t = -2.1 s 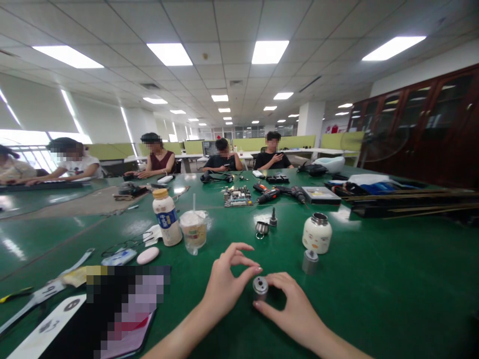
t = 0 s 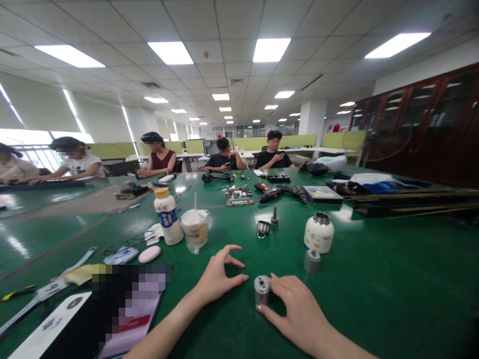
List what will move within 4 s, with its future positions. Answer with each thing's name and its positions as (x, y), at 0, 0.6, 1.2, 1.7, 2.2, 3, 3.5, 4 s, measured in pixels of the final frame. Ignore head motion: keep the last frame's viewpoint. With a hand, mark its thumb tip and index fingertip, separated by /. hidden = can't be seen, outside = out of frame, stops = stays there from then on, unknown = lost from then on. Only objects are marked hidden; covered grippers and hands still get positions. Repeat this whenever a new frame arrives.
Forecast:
left hand: (246, 278)/(243, 251) (266, 284)/(263, 261) (262, 277)/(258, 249) (248, 278)/(245, 254) (265, 284)/(265, 262) (254, 266)/(243, 235) (247, 278)/(243, 250) (266, 283)/(265, 257)

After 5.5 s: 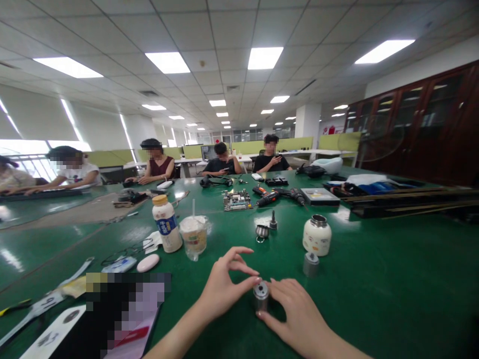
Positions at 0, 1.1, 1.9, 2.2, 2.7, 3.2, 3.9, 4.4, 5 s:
left hand: (259, 279)/(253, 254) (247, 279)/(243, 258) (263, 286)/(263, 265) (261, 289)/(264, 264) (237, 269)/(233, 241) (222, 273)/(225, 252) (261, 288)/(267, 272) (248, 279)/(249, 263) (262, 287)/(263, 271)

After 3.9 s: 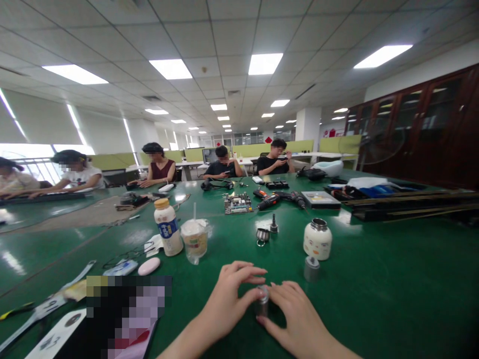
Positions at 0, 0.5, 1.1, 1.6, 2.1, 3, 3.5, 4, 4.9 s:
left hand: (261, 292)/(267, 275) (248, 283)/(249, 266) (262, 291)/(263, 274) (261, 290)/(262, 272) (261, 290)/(260, 270) (251, 278)/(246, 262) (259, 284)/(259, 277) (267, 313)/(263, 289) (273, 317)/(269, 294)
right hand: (263, 319)/(259, 299) (263, 318)/(259, 296) (262, 318)/(260, 300) (263, 317)/(261, 298) (263, 317)/(260, 298) (262, 317)/(260, 295) (263, 318)/(261, 297) (283, 318)/(258, 282) (275, 271)/(271, 273)

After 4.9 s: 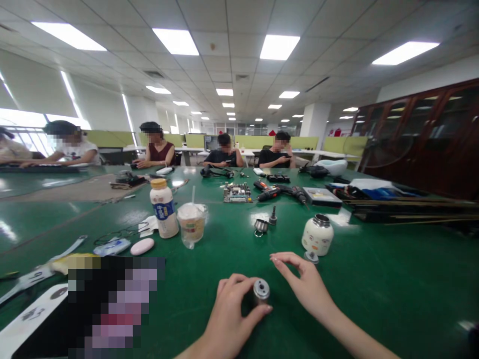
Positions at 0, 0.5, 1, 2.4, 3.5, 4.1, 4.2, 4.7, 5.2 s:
left hand: (268, 308)/(265, 285) (263, 305)/(261, 276) (273, 317)/(270, 297) (267, 309)/(265, 281) (264, 296)/(268, 281) (246, 276)/(248, 276) (244, 281)/(246, 277) (264, 288)/(270, 288) (263, 291)/(266, 266)
right hand: (274, 262)/(269, 264) (274, 275)/(269, 267) (265, 285)/(258, 279) (274, 274)/(274, 261) (275, 308)/(261, 282) (259, 313)/(259, 294) stops

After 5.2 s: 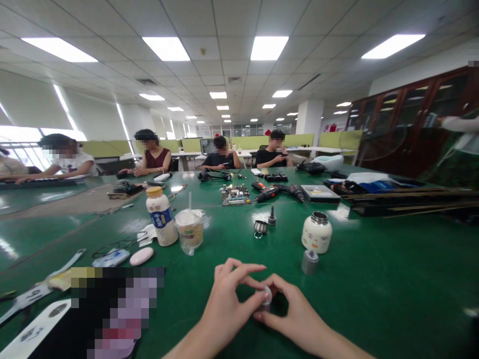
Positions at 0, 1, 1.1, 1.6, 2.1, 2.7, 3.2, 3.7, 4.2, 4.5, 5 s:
left hand: (263, 294)/(265, 268) (252, 273)/(248, 257) (260, 281)/(255, 263) (262, 289)/(263, 268) (262, 288)/(259, 259) (248, 288)/(245, 260) (262, 288)/(257, 261) (256, 308)/(255, 258) (267, 319)/(270, 290) (267, 317)/(270, 289) (268, 321)/(264, 298)
right hand: (258, 315)/(260, 298) (256, 317)/(254, 291) (256, 316)/(254, 292) (256, 316)/(254, 291) (257, 316)/(254, 293) (257, 315)/(253, 292) (256, 317)/(254, 293) (273, 312)/(259, 271) (264, 292)/(259, 292) (261, 290)/(261, 298) (275, 282)/(274, 285)

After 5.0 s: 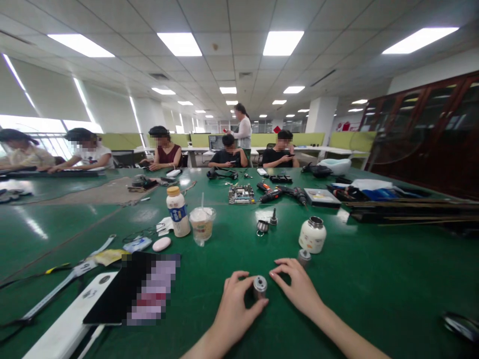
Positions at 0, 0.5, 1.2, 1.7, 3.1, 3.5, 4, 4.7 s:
right hand: (272, 274)/(271, 276) (272, 273)/(269, 272) (262, 280)/(262, 284) (265, 282)/(261, 275) (263, 279)/(255, 275) (259, 282)/(252, 274) (264, 281)/(254, 276) (278, 283)/(271, 274)

